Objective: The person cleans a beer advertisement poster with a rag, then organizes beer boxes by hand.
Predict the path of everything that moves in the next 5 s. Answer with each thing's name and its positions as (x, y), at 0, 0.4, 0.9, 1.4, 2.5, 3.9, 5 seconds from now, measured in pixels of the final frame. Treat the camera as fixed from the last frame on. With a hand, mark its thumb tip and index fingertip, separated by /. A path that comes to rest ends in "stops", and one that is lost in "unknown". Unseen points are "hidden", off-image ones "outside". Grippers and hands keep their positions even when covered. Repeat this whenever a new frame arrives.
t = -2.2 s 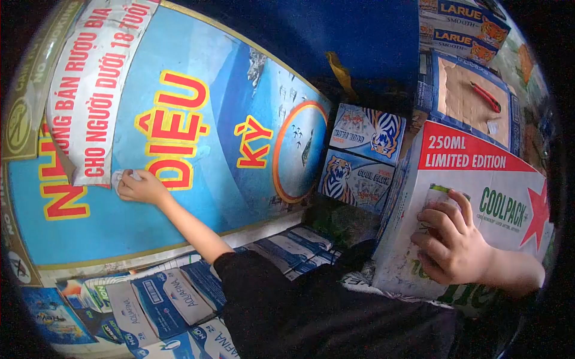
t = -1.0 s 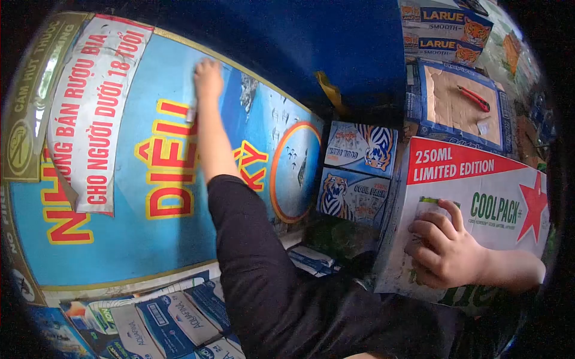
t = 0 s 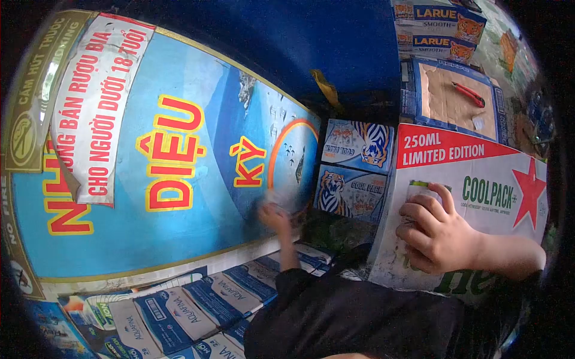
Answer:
white-grey cleaning rag: (275, 206) (206, 139) (213, 94) (232, 127) (148, 211) (173, 192) (149, 68)
left hand: (274, 209)/(266, 203) (175, 123)/(172, 118) (197, 61)/(199, 51) (247, 135)/(248, 130) (135, 187)/(126, 189) (187, 179)/(178, 180) (163, 58)/(163, 47)

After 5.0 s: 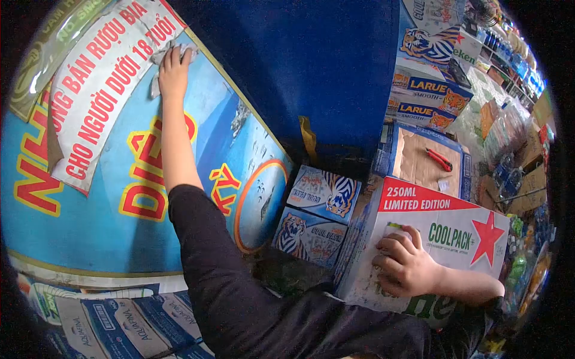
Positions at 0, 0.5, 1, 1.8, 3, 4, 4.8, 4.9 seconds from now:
white-grey cleaning rag: (167, 65) (177, 143) (180, 149) (211, 93) (171, 112) (210, 163) (126, 208) (124, 199)
left hand: (184, 61)/(188, 50) (189, 149)/(191, 135) (187, 150)/(189, 137) (223, 99)/(230, 88) (181, 113)/(184, 97) (216, 169)/(218, 157) (144, 195)/(121, 201) (141, 182)/(119, 189)

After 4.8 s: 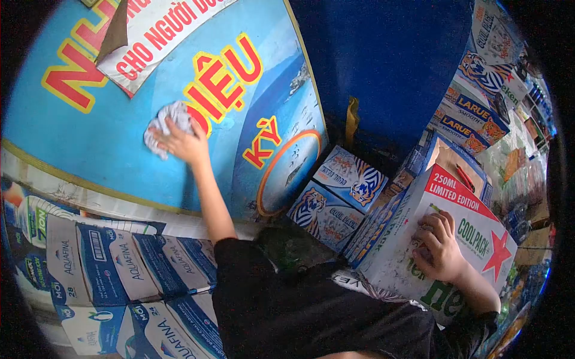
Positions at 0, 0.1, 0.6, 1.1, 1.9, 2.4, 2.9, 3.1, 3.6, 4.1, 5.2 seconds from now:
white-grey cleaning rag: (168, 126) (169, 115) (217, 41) (263, 17) (157, 161) (134, 161) (146, 111) (158, 91) (213, 41) (217, 87) (211, 172)
left hand: (193, 118)/(165, 117) (194, 104)/(168, 103) (230, 45)/(229, 28) (273, 27)/(278, 9) (168, 173)/(162, 156) (152, 162)/(129, 148) (166, 108)/(145, 93) (183, 80)/(156, 75) (230, 43)/(228, 27) (220, 102)/(231, 87) (211, 174)/(211, 162)

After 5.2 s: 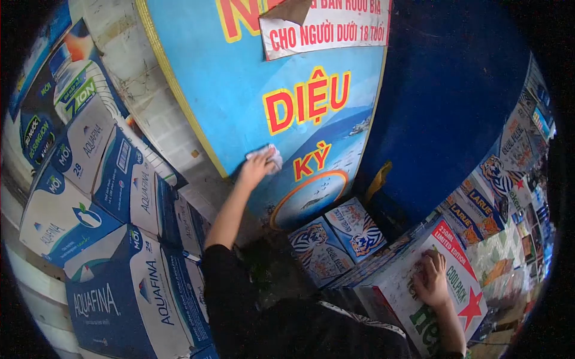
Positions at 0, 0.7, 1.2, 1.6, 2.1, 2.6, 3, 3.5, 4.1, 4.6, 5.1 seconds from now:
white-grey cleaning rag: (268, 159) (270, 184) (224, 125) (224, 117) (289, 239) (276, 228) (274, 234) (256, 244) (206, 131) (267, 243) (324, 298)
left hand: (267, 160)/(273, 151) (268, 184)/(274, 173) (217, 135)/(217, 120) (221, 125)/(221, 115) (294, 238)/(297, 234) (258, 229)/(264, 220) (262, 234)/(268, 221) (260, 250)/(232, 228) (178, 296)/(162, 285) (185, 342)/(178, 330) (301, 339)/(293, 325)
right hand: (417, 278)/(422, 262) (417, 275)/(422, 260) (415, 277)/(421, 260) (417, 276)/(421, 259) (418, 276)/(422, 261) (416, 275)/(420, 261) (412, 278)/(415, 264) (266, 253)/(249, 232) (222, 134)/(223, 121) (271, 237)/(271, 230) (343, 295)/(340, 285)

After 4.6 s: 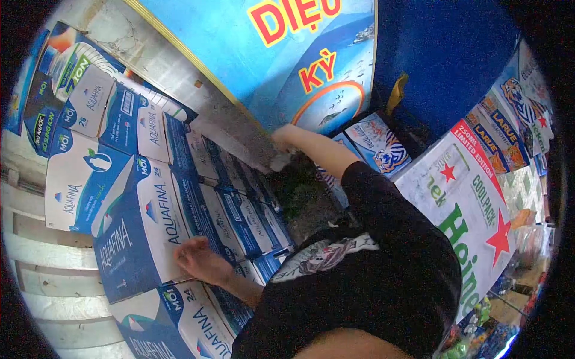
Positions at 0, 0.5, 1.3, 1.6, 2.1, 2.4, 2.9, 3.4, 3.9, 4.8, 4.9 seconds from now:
white-grey cleaning rag: (280, 155) (327, 189) (380, 282) (388, 285) (399, 149) (246, 43) (217, 50) (199, 37) (213, 51) (235, 77) (237, 79)
left hand: (186, 257)/(181, 246) (304, 244)/(296, 227) (363, 281)/(367, 264) (336, 258)/(339, 250) (181, 100)/(178, 97) (169, 34)/(153, 37) (171, 33)/(156, 32) stops
right hand: (284, 148)/(284, 142) (348, 185)/(344, 172) (395, 293)/(386, 282) (395, 287)/(390, 273) (400, 155)/(405, 135) (248, 41)/(236, 36) (221, 49)/(214, 42) (206, 38)/(204, 31) (213, 11)/(213, 2) (242, 76)/(230, 53) (243, 77)/(230, 56)

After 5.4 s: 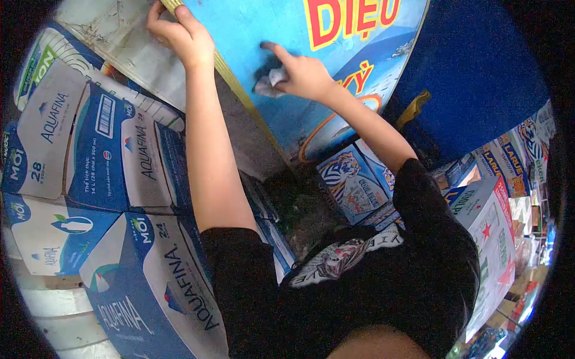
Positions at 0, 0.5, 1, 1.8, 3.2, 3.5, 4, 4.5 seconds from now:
white-grey cleaning rag: (271, 82) (269, 38) (281, 81) (288, 68) (453, 318) (479, 330) (502, 278) (505, 240)
white Heineken Coolpack beer box: (487, 247) (487, 247) (487, 247) (487, 247) (487, 247) (487, 247) (472, 266) (478, 278)
left hand: (184, 7)/(157, 6) (179, 8)/(155, 7) (181, 10)/(157, 7) (183, 9)/(158, 11) (482, 309)/(484, 304) (480, 311)/(481, 305) (479, 311)/(480, 305) (471, 328)/(470, 322)
right hand: (281, 88)/(268, 52) (278, 48)/(280, 22) (286, 85)/(275, 69) (289, 82)/(283, 64) (453, 318)/(456, 316) (478, 329)/(488, 324) (499, 282)/(510, 273) (501, 245)/(509, 231)

